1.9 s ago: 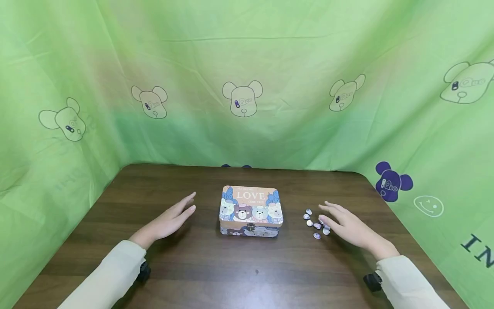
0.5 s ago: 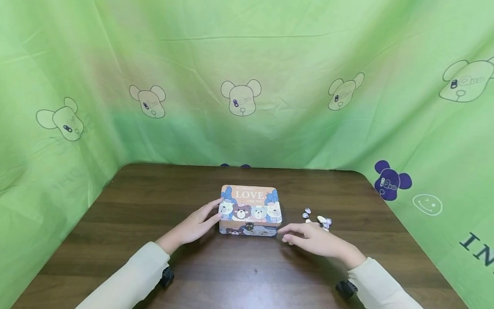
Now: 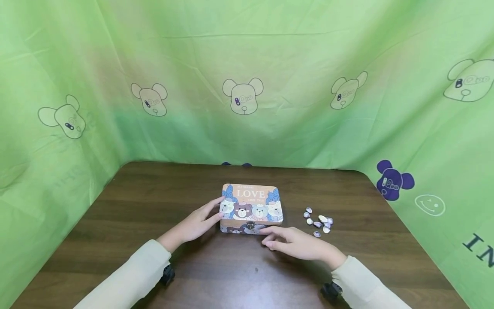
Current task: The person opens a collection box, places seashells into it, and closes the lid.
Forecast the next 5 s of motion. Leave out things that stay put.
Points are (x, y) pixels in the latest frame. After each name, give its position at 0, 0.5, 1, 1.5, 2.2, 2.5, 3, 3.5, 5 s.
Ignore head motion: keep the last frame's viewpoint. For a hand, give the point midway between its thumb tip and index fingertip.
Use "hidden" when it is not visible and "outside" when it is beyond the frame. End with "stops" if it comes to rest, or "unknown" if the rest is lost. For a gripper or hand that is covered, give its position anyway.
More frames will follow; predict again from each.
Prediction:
left hand: (237, 204) (238, 204) (238, 204) (238, 205) (238, 201) (235, 199) (236, 200) (236, 193) (236, 171)
right hand: (276, 238) (269, 239) (264, 237) (263, 236) (264, 231) (264, 229) (266, 226) (273, 219) (293, 183)

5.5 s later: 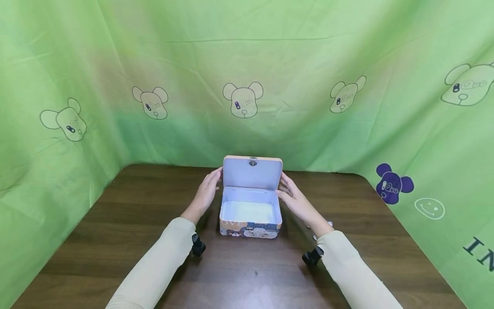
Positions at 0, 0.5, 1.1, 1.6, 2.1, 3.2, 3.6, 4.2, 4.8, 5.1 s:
right hand: (292, 180) (290, 180) (288, 180) (288, 184) (288, 185) (295, 191) (299, 192) (305, 198) (317, 205) (320, 209)

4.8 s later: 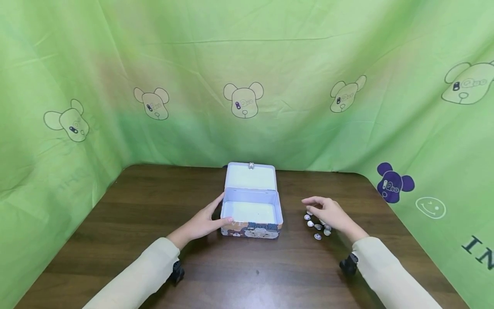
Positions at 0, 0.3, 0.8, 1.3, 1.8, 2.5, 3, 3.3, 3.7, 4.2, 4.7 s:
small purple and white seashell: (310, 213) (310, 213) (310, 213) (310, 211) (309, 204) (299, 197) (283, 195) (270, 195) (256, 198) (242, 203) (234, 207)
right hand: (317, 204) (321, 208) (321, 212) (320, 211) (320, 203) (310, 196) (295, 194) (282, 194) (267, 197) (253, 203) (246, 208)

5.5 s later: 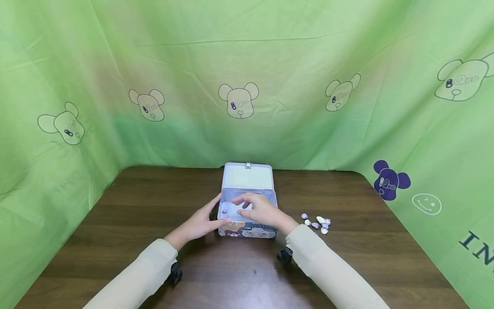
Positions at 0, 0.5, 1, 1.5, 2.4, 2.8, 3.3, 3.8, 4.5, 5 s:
small round white seashell: (304, 216) (304, 216) (304, 216) (304, 216) (304, 216) (304, 216) (303, 216) (303, 215) (302, 207) (295, 201)
right hand: (248, 207) (259, 209) (270, 207) (288, 207) (315, 210) (314, 213) (314, 214) (315, 215) (313, 205) (305, 200)

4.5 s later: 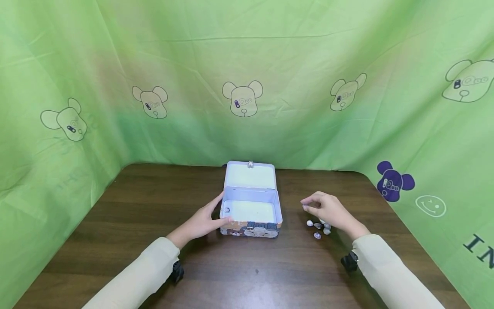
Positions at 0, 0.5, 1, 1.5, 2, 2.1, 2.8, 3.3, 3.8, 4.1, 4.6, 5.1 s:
small round white seashell: (305, 207) (298, 202) (280, 198) (261, 195) (244, 198) (242, 199) (236, 206) (234, 211) stops
right hand: (316, 205) (308, 200) (292, 197) (272, 195) (255, 198) (253, 200) (248, 206) (250, 205) (257, 206) (265, 205) (283, 202) (305, 203)

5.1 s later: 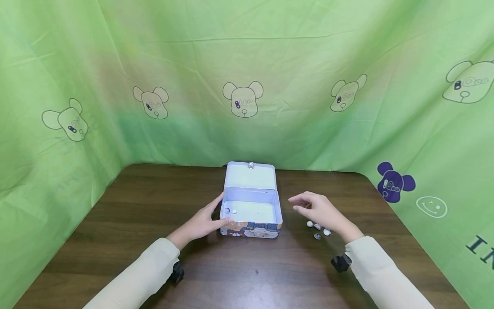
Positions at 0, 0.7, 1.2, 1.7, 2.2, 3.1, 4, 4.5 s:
oblong white seashell: (323, 221) (323, 221) (323, 220) (323, 220) (321, 214) (298, 202) (259, 201) (246, 205)
right hand: (305, 204) (328, 213) (332, 220) (332, 220) (331, 213) (308, 202) (270, 201) (256, 206)

